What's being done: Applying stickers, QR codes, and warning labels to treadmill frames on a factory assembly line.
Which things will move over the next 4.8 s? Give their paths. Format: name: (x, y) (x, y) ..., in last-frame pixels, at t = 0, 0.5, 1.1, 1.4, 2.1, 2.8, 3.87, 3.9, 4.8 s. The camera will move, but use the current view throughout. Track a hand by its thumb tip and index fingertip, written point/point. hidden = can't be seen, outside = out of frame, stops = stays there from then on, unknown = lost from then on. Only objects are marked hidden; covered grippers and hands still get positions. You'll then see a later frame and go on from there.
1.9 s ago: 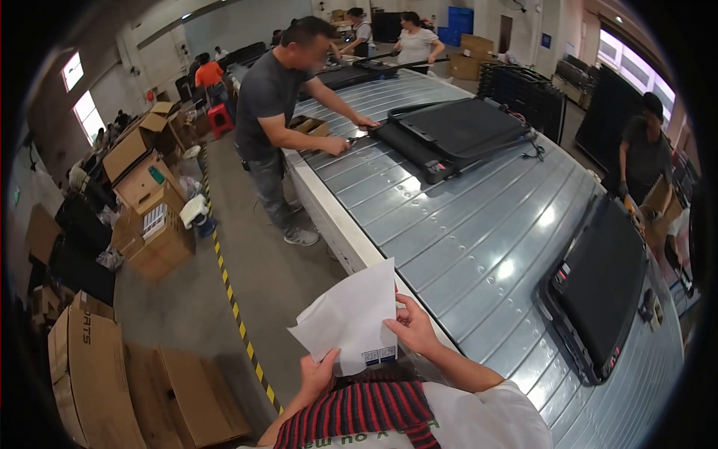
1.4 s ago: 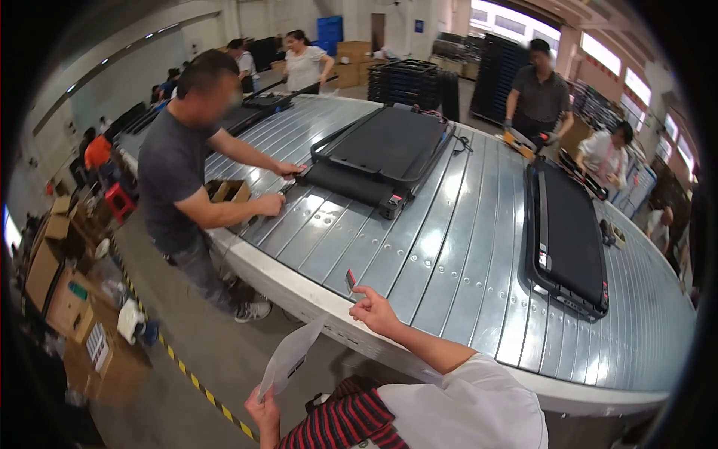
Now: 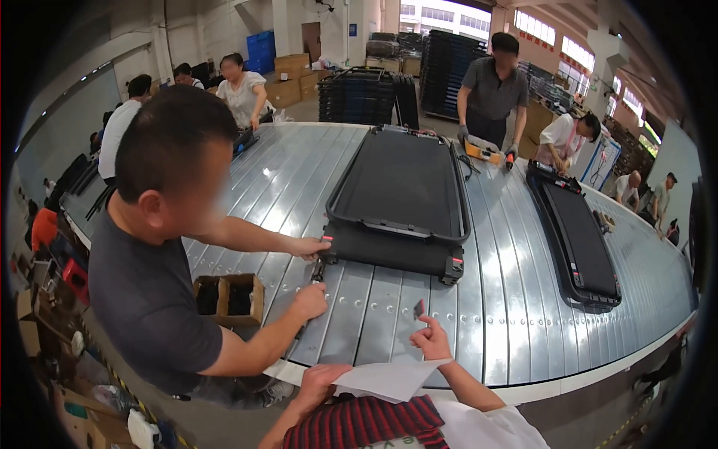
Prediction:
white sticker backing sheets: (390, 378) (411, 364) (416, 349) (438, 355) (430, 379) (412, 378) (382, 380) (382, 381) (362, 375)
red and black warning label: (418, 309) (435, 315) hidden hidden (374, 332) hidden (345, 335) (345, 334) (334, 331)
left hand: (339, 382)/(349, 370) (364, 358)/(375, 352) (368, 349)/(373, 344) (386, 361)/(391, 354) (377, 376)/(390, 366) (373, 372)/(382, 366) (352, 379)/(358, 371) (351, 378)/(357, 370) (334, 369)/(341, 362)
right hand: (414, 335)/(419, 321) (424, 342)/(436, 325) (403, 342)/(410, 322) (402, 341)/(406, 320) (382, 357)/(380, 339) (375, 357)/(372, 339) (356, 361)/(353, 342) (356, 361)/(353, 342) (343, 358)/(341, 337)

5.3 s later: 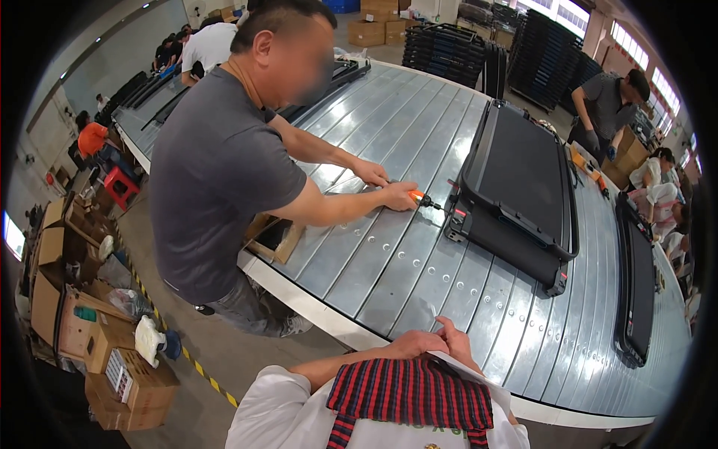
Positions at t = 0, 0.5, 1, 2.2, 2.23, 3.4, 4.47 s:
white sticker backing sheets: (467, 374) (456, 372) (454, 368) (397, 360) (397, 361) (528, 384) (494, 361)
red and black warning label: (432, 312) (422, 308) hidden (378, 291) (383, 292) (553, 327) (589, 245)
left hand: (437, 360)/(445, 355) (425, 361)/(435, 354) (419, 362)/(429, 355) (362, 346)/(374, 339) (363, 345)/(375, 338) (507, 355)/(519, 356) (481, 354)/(482, 354)
right hand: (434, 342)/(438, 320) (426, 338)/(429, 317) (422, 335)/(422, 315) (382, 317)/(385, 301) (387, 318)/(391, 302) (553, 336)/(554, 338) (600, 252)/(606, 235)

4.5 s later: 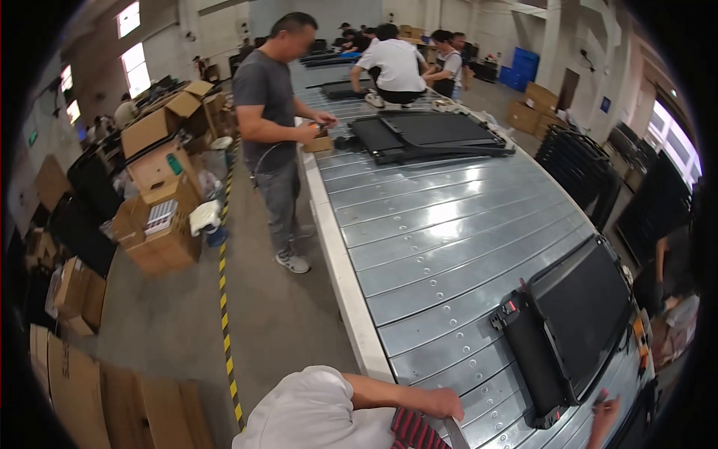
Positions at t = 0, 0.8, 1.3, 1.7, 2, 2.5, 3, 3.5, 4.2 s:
white sticker backing sheets: (455, 433) outside outside outside (505, 443) (535, 434) (551, 419) (548, 435) (537, 432)
red and black warning label: (600, 398) (594, 416) (590, 426) (557, 426) (558, 407) (549, 418) (552, 414) stops
left hand: (451, 420)/(452, 420) (442, 435)/(445, 436) (471, 444)/(472, 444) (489, 432)/(490, 431) (505, 414)/(510, 416) (540, 409)/(543, 412) (556, 388)/(557, 391) (551, 405)/(552, 405) (544, 407)/(547, 407)

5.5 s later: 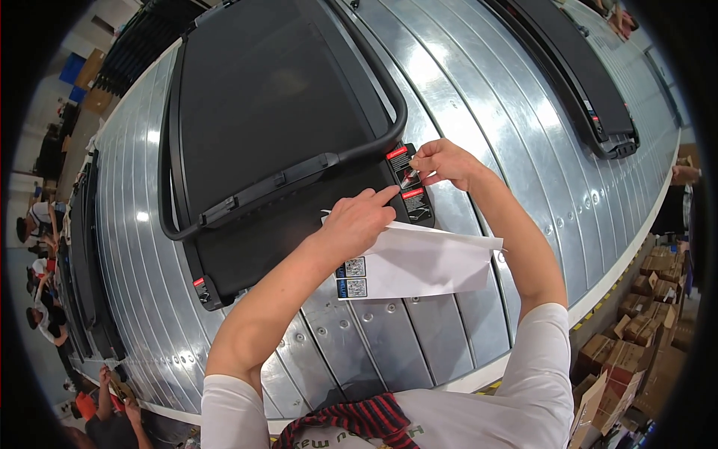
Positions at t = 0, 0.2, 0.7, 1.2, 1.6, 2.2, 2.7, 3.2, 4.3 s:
white sticker backing sheets: (417, 263) (418, 263) (415, 262) (420, 260) (420, 260) (419, 258) (399, 325) (183, 358) (144, 384)
blue and white QR code sticker: (352, 288) (353, 288) (352, 287) (352, 284) (352, 285) (353, 281) (311, 343) (270, 399) (189, 412)
left hand: (379, 228)/(378, 224) (380, 230)/(378, 224) (380, 228)/(378, 224) (384, 228)/(381, 224) (378, 227)/(384, 226) (383, 221)/(385, 219) (308, 307)/(308, 300) (214, 391)/(209, 372) (178, 418)/(176, 399)
right hand: (410, 163)/(417, 168) (414, 162)/(419, 167) (411, 164)/(417, 168) (413, 164)/(416, 167) (411, 164)/(419, 168) (402, 170)/(427, 160) (428, 157)/(441, 159) (245, 389)/(248, 375) (197, 422)/(185, 418)

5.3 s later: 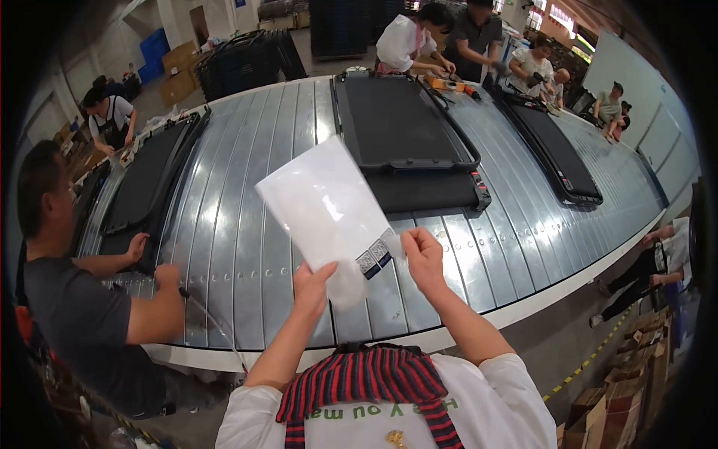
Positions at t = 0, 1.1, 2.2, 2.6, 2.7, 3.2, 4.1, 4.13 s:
white sticker backing sheets: (328, 219) (346, 254) (366, 246) (368, 246) (369, 247) (368, 245) (367, 236) (367, 235)
blue and white QR code sticker: (380, 253) (369, 244) (360, 188) stops
left hand: (339, 262)/(334, 252) (323, 273)/(321, 268) (343, 224)/(346, 224) (345, 224)/(348, 223) (345, 224)/(349, 224) (345, 224)/(348, 223) (350, 213)/(352, 210) (351, 212)/(353, 209)
right hand: (399, 239)/(397, 242) (383, 244)/(385, 243) (367, 188)/(370, 190) stops

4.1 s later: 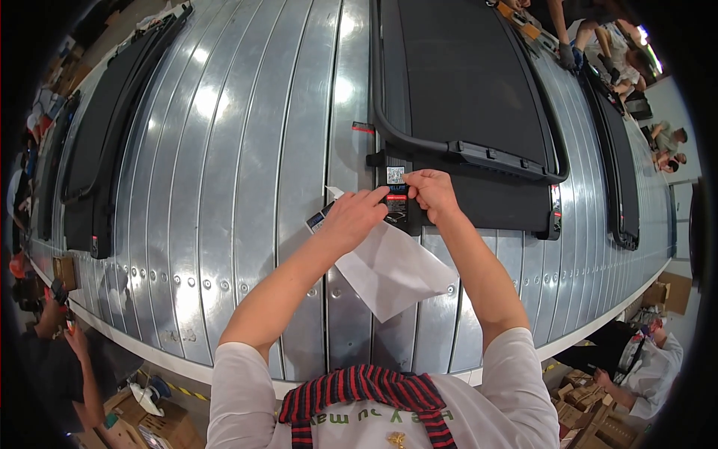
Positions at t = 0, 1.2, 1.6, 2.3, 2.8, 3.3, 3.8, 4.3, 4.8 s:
white sticker backing sheets: (390, 267) (323, 373) (278, 415) (220, 432) (153, 394) (143, 354) (128, 333) (122, 324) (142, 298)
left hand: (372, 218)/(377, 214) (302, 410)/(296, 404) (267, 439)/(266, 432) (217, 446)/(214, 439) (157, 414)/(154, 408) (126, 355)/(128, 351) (112, 317)/(115, 314) (113, 309)/(114, 306) (113, 322)/(112, 319)
right hand: (407, 177)/(406, 181) (369, 182)/(380, 159) (328, 273)/(334, 251) (239, 303)/(239, 288) (173, 270)/(171, 254) (175, 277)/(173, 265) unknown

